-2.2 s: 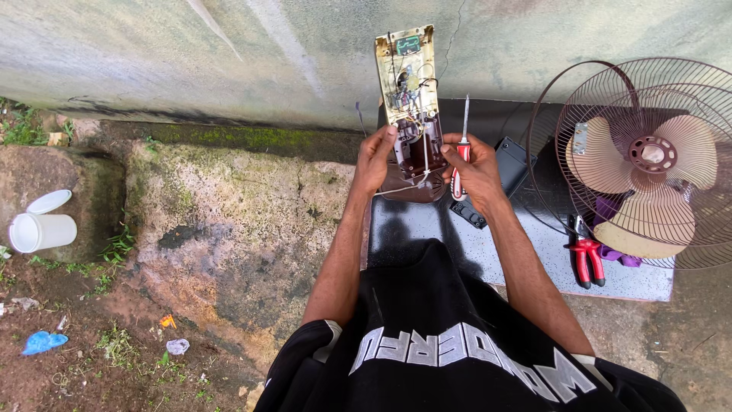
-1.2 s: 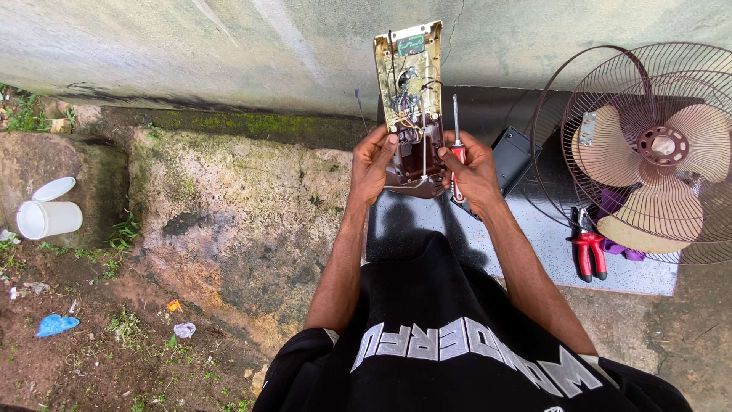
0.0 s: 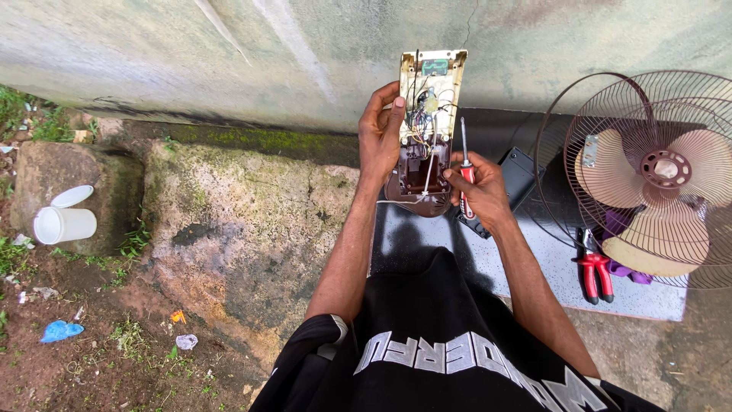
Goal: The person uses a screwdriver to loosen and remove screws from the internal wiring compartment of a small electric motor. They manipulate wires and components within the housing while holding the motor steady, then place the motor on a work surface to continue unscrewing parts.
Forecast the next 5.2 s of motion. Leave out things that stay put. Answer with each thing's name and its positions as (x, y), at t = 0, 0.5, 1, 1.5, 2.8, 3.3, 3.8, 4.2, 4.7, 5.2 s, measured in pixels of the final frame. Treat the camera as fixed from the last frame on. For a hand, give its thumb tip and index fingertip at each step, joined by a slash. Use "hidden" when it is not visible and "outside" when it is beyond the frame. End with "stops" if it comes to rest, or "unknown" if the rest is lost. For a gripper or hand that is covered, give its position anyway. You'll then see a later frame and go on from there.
red and white screwdriver: (467, 174) (462, 178) (462, 178) (466, 177) (461, 176) (461, 175) (460, 177) (459, 174) (467, 140) (450, 137)
left hand: (399, 101)/(397, 86) (395, 100)/(400, 67) (364, 68)/(369, 63) (322, 89)/(297, 71) (390, 69)/(393, 64) (388, 67)/(390, 61) (366, 64)/(390, 80) (378, 119)/(380, 113) (384, 120)/(401, 119) (381, 118)/(401, 124)
right hand: (446, 173)/(447, 159) (443, 180)/(443, 163) (445, 180)/(444, 163) (446, 177)/(447, 161) (444, 178)/(444, 161) (442, 177)/(443, 161) (441, 179)/(441, 162) (442, 177)/(442, 160) (440, 139)/(442, 128) (425, 137)/(425, 132)

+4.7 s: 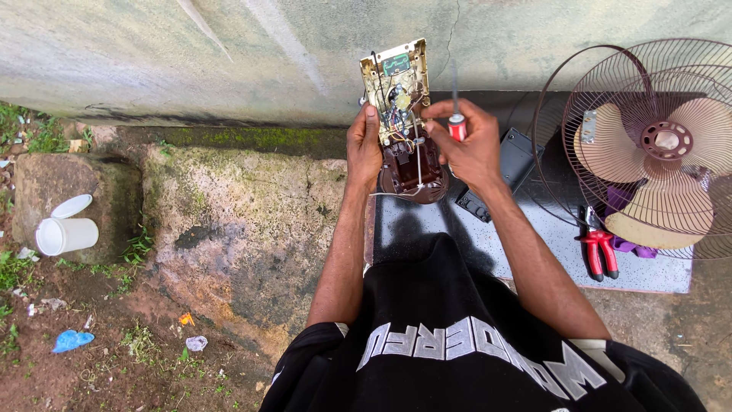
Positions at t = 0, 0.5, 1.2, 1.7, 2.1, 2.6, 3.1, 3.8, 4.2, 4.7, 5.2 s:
brown fan motor with open wiring housing: (404, 127) (400, 129) (403, 128) (402, 128) (402, 126) (401, 127) (405, 134) (409, 143) (411, 140) stops
red and white screwdriver: (456, 126) (438, 123) (459, 101) (454, 116) (485, 113) (496, 81) (465, 77) (454, 43) (462, 68) (468, 48) (469, 49)
left hand: (371, 111)/(389, 109) (368, 109)/(389, 114) (371, 112)/(390, 120) (369, 109)/(388, 121) (368, 110)/(382, 101) (368, 113)/(377, 99) (370, 111)/(376, 92) (380, 106)/(390, 81) (379, 100)/(390, 80) stops
right hand: (429, 126)/(431, 115) (413, 125)/(413, 120) (434, 98)/(435, 87) (430, 110)/(431, 106) (456, 110)/(458, 109) (466, 75)/(470, 76) (441, 68)/(442, 68) (432, 43)/(428, 35) (433, 57)/(438, 72) (435, 43)/(443, 50) (433, 41)/(442, 49)

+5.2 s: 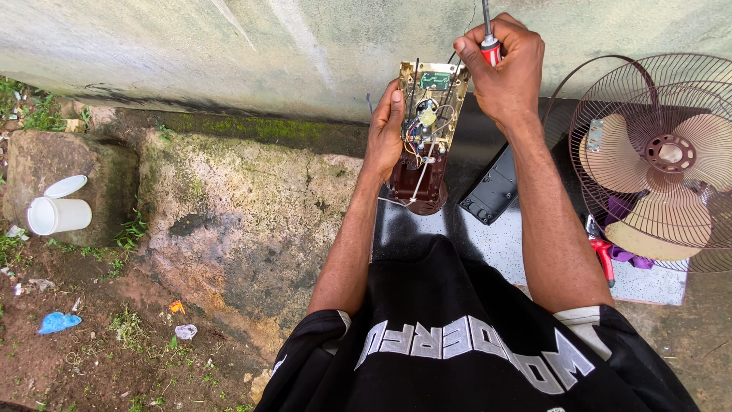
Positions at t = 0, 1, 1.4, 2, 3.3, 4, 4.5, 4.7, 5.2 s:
brown fan motor with open wiring housing: (426, 137) (428, 135) (428, 133) (425, 132) (433, 115) (430, 113) (441, 111) stops
red and white screwdriver: (491, 51) (475, 110) (477, 108) (474, 105) (480, 140) (465, 145) (510, 107) (507, 128) (483, 129)
left hand: (396, 96)/(405, 79) (397, 84)/(397, 69) (422, 47)/(429, 49) (385, 77)/(389, 65) (405, 116)/(417, 133) (403, 118)/(419, 122) (419, 125)/(424, 120) stops
right hand: (455, 41)/(463, 49) (454, 95)/(455, 96) (455, 89)/(454, 93) (453, 88)/(452, 91) (453, 138)/(457, 128) (439, 146)/(443, 145) (499, 116)/(520, 88) (482, 126)/(488, 118) (447, 130)/(469, 126)

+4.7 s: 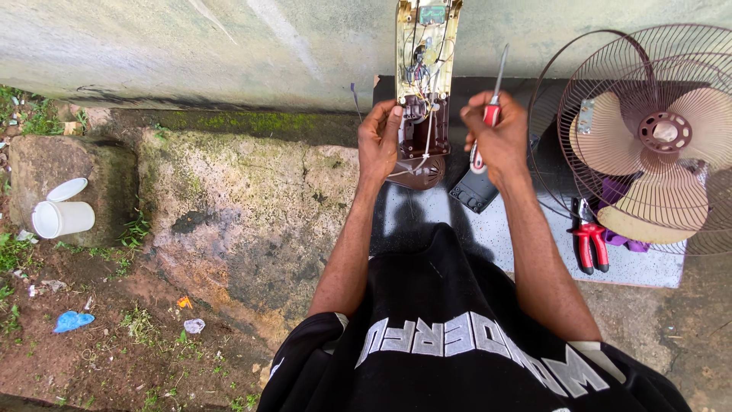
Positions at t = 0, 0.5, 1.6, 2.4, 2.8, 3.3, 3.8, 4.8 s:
brown fan motor with open wiring housing: (422, 97) (418, 97) (423, 100) (419, 100) (415, 101) (419, 102) (420, 107) (448, 111)
red and white screwdriver: (491, 113) (466, 116) (458, 128) (453, 109) (439, 99) (440, 107) (474, 85) (489, 99)
left hand: (399, 112)/(404, 106) (400, 112)/(403, 106) (406, 116)/(410, 111) (404, 120)/(408, 113) (404, 121)/(409, 113) (404, 121)/(409, 115) (396, 121)/(404, 122) (449, 126)/(438, 106)
right hand: (465, 112)/(471, 103) (429, 119)/(451, 114) (434, 135)/(445, 133) (429, 105)/(435, 103) (415, 86)/(423, 81) (415, 101)/(422, 94) (450, 77)/(462, 63) (469, 87)/(468, 81)

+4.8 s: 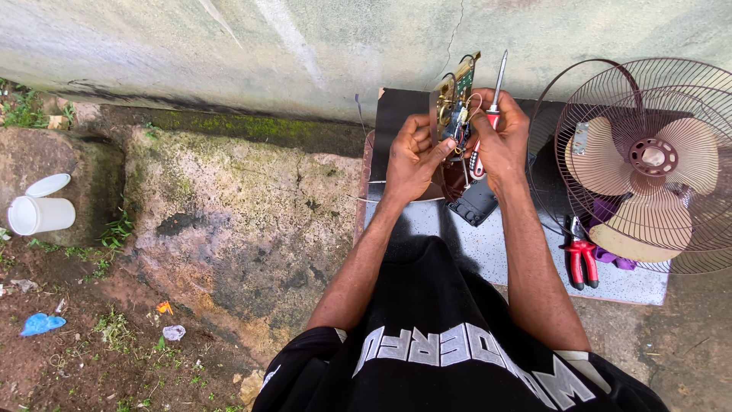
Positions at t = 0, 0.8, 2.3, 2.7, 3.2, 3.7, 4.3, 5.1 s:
brown fan motor with open wiring housing: (451, 128) (453, 128) (424, 129) (418, 129) (423, 128) (419, 125) (416, 115) (424, 119)
red and white screwdriver: (491, 119) (492, 122) (472, 127) (456, 140) (459, 138) (481, 134) (471, 144) (482, 142)
left hand: (450, 142)/(440, 122) (450, 141)/(439, 106) (402, 110)/(419, 104) (397, 101)/(410, 95) (409, 118)/(418, 107) (399, 116)/(406, 104) (396, 107)/(406, 102) (412, 142)/(415, 111)
right hand: (471, 106)/(471, 101) (476, 124)/(472, 108) (442, 124)/(452, 107) (429, 142)/(437, 131) (438, 137)/(438, 125) (468, 136)/(469, 110) (469, 148)/(475, 128) (485, 153)/(493, 131)

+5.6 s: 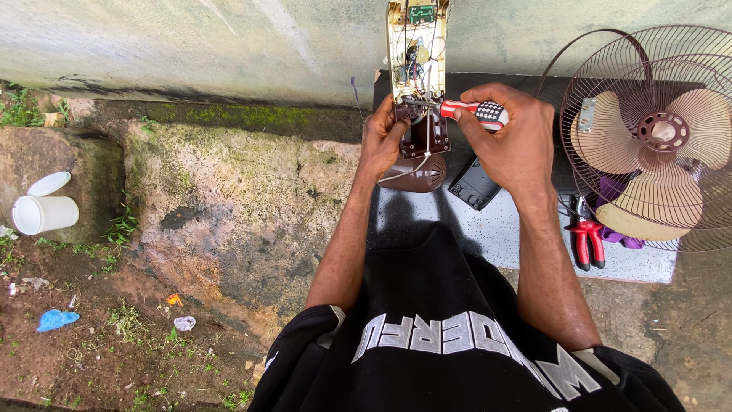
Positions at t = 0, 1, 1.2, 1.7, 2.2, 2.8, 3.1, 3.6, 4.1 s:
brown fan motor with open wiring housing: (417, 100) (420, 102) (419, 102) (421, 100) (429, 107) (431, 120) (437, 122) (441, 128) (442, 118)
red and white screwdriver: (457, 110) (443, 107) (441, 106) (445, 104) (476, 112) (484, 140) (493, 137) (496, 142) (491, 127)
left hand: (405, 123)/(410, 95) (410, 125)/(411, 98) (410, 123)/(401, 101) (412, 125)/(399, 102) (416, 138)/(406, 109) (433, 133)/(430, 109) (435, 135)/(434, 110) (442, 136)/(441, 114) (422, 126)/(428, 105)
right hand: (459, 113)/(466, 98) (446, 103)/(468, 95) (440, 108)/(458, 98) (444, 100)/(463, 95) (475, 119)/(487, 100) (494, 143)/(494, 140) (492, 152)/(498, 131) (511, 138)/(507, 145) (490, 137)/(497, 117)

